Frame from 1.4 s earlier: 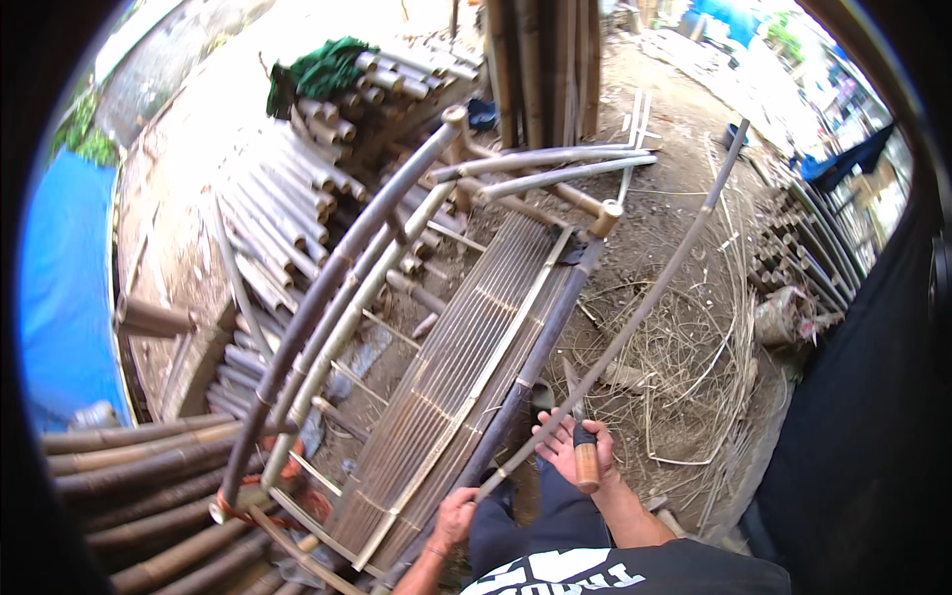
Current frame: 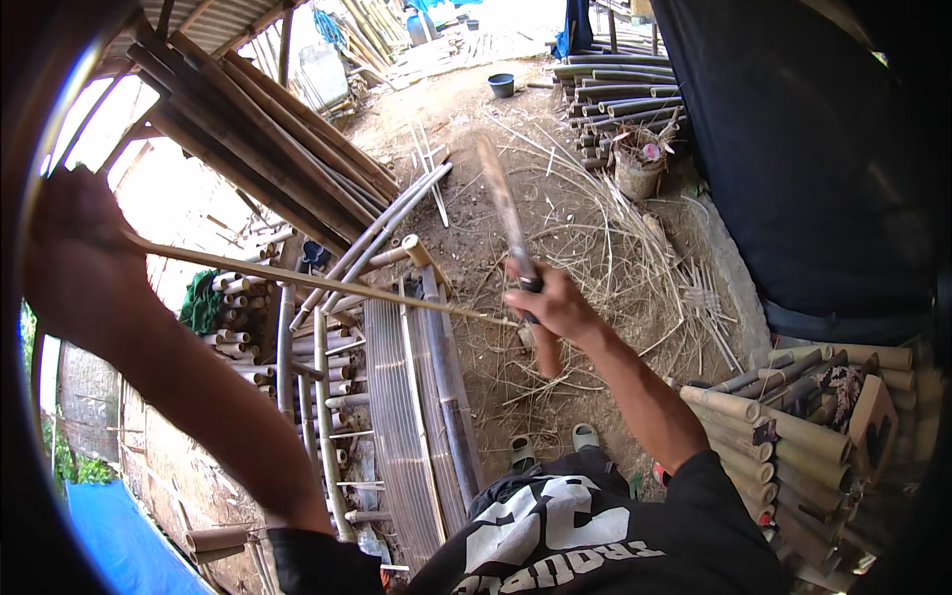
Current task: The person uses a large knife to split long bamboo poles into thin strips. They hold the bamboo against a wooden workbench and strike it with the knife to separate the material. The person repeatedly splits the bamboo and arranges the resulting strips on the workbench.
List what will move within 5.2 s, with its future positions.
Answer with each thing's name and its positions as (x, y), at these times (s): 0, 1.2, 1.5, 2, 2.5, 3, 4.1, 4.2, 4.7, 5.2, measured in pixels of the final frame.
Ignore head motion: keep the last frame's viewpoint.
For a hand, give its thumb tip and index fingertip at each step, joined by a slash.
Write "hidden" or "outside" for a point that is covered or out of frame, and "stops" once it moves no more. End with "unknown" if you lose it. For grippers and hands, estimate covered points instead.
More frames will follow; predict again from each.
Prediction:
large knife with wooden handle: (521, 256) (386, 392) (390, 406) (400, 413) (360, 433) (403, 412) (629, 396) (622, 380) (506, 278) (515, 255)
long thin bamboo strip: hidden (376, 350) (384, 359) (398, 377) (414, 349) (391, 355) (430, 273) (449, 250) (517, 217) (529, 205)
right hand: (507, 301)/(505, 267) (457, 429)/(461, 399) (460, 442)/(458, 410) (463, 457)/(480, 439) (454, 453)/(475, 436) (430, 435)/(446, 423) (624, 396)/(623, 410) (619, 383)/(620, 398) (540, 285)/(548, 290) (535, 272)/(542, 276)

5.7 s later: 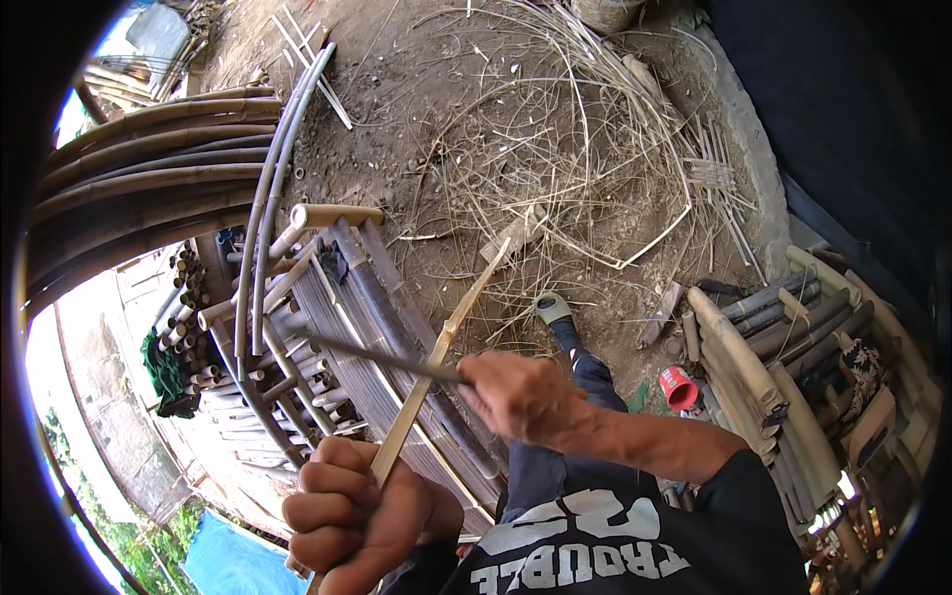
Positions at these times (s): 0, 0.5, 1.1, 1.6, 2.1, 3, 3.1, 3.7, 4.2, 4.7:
large knife with wooden handle: (416, 369) (506, 276) (515, 263) (520, 278) (482, 336) (529, 297) (544, 266) (399, 488) (376, 540) (384, 547)
long thin bamboo strip: (434, 361) (463, 275) (465, 273) (423, 386) (441, 418) (428, 433) (409, 419) (380, 515) (336, 516) (357, 525)
left hand: outside/(352, 531) (358, 414)/(380, 388) (364, 386)/(396, 362) (300, 501)/(321, 487) (443, 516)/(414, 487) (426, 562)/(437, 557) (483, 563)/(477, 562) (426, 562)/(435, 532) (408, 562)/(399, 542) (439, 580)/(424, 566)
right hand: (472, 375)/(486, 372) (521, 291)/(530, 295) (527, 274)/(533, 276) (505, 271)/(502, 279) (450, 346)/(452, 345) (484, 307)/(489, 292) (501, 273)/(505, 260) (384, 506)/(392, 471) (410, 569)/(424, 530) (403, 570)/(427, 530)

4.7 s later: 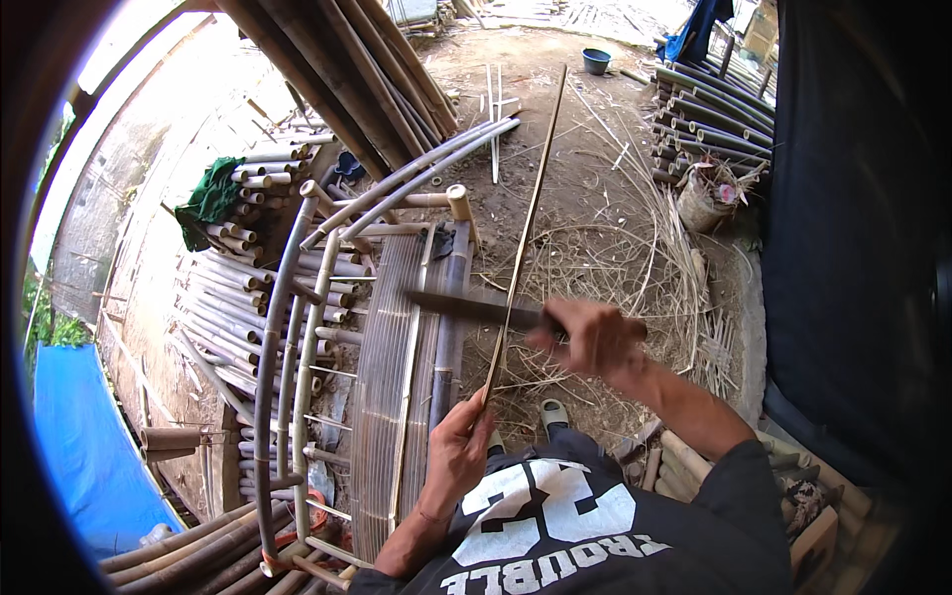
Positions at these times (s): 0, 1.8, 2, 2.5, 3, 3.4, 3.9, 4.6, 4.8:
large knife with wooden handle: (513, 317) (500, 356) (520, 313) (562, 247) (653, 155) (610, 183) (538, 301) (684, 156) (685, 204)
long thin bamboo strip: (515, 283) (521, 273) (528, 281) (540, 302) (549, 343) (503, 310) (544, 309) (569, 342) (527, 328)
left hand: (492, 415)/(493, 389) (487, 402)/(498, 377) (494, 410)/(505, 385) (496, 448)/(509, 419) (448, 527)/(465, 508) (461, 442)/(484, 418) (498, 413)/(520, 384) (452, 520)/(477, 499) (450, 485)/(476, 473)
right hand: (534, 328)/(559, 320) (534, 371)/(554, 349) (550, 342)/(565, 324) (587, 279)/(607, 268) (678, 192)/(684, 189) (630, 223)/(643, 224) (564, 328)/(585, 303) (700, 183)/(703, 206) (680, 204)/(670, 216)

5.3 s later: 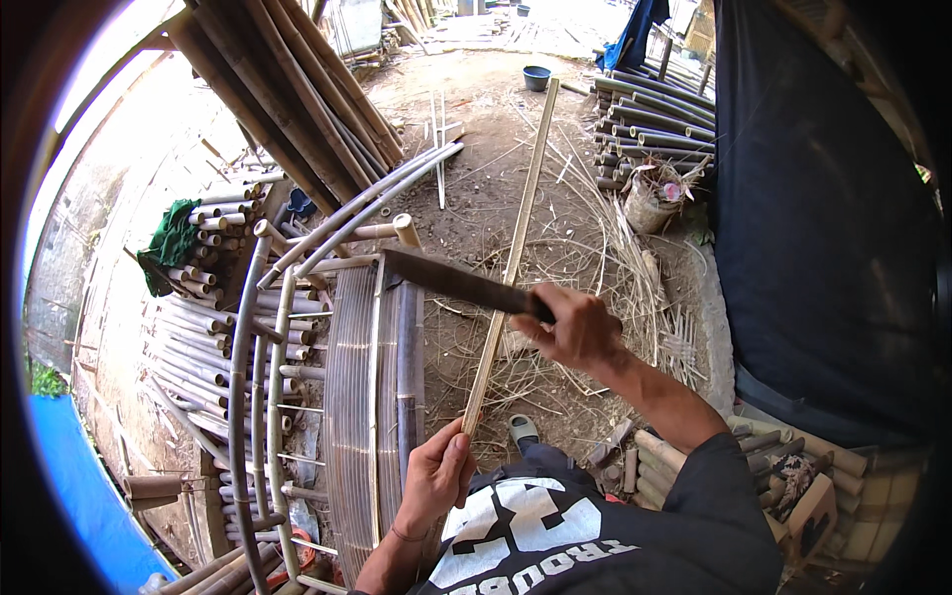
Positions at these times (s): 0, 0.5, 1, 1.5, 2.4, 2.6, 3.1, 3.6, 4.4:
large knife with wooden handle: (491, 295) (570, 196) (579, 247) (517, 290) (470, 359) (479, 325) (563, 207) (478, 341) (551, 218)
long thin bamboo strip: (501, 305) (520, 326) (431, 260) (435, 361) (464, 276) (465, 289) (496, 292) (463, 282) (506, 293)
left hand: (463, 434)/(477, 417) (460, 522)/(471, 509) (428, 431)/(417, 409) (466, 327)/(465, 320) (459, 385)/(462, 378) (458, 402)/(460, 386) (445, 510)/(447, 496) (451, 389)/(459, 372) (450, 505)/(454, 482)
right hand: (519, 321)/(542, 309) (589, 221)/(602, 228) (572, 245)/(576, 267) (496, 282)/(491, 297) (479, 376)/(506, 354) (489, 338)/(517, 329) (572, 224)/(593, 238) (495, 367)/(523, 352) (570, 249)/(590, 262)

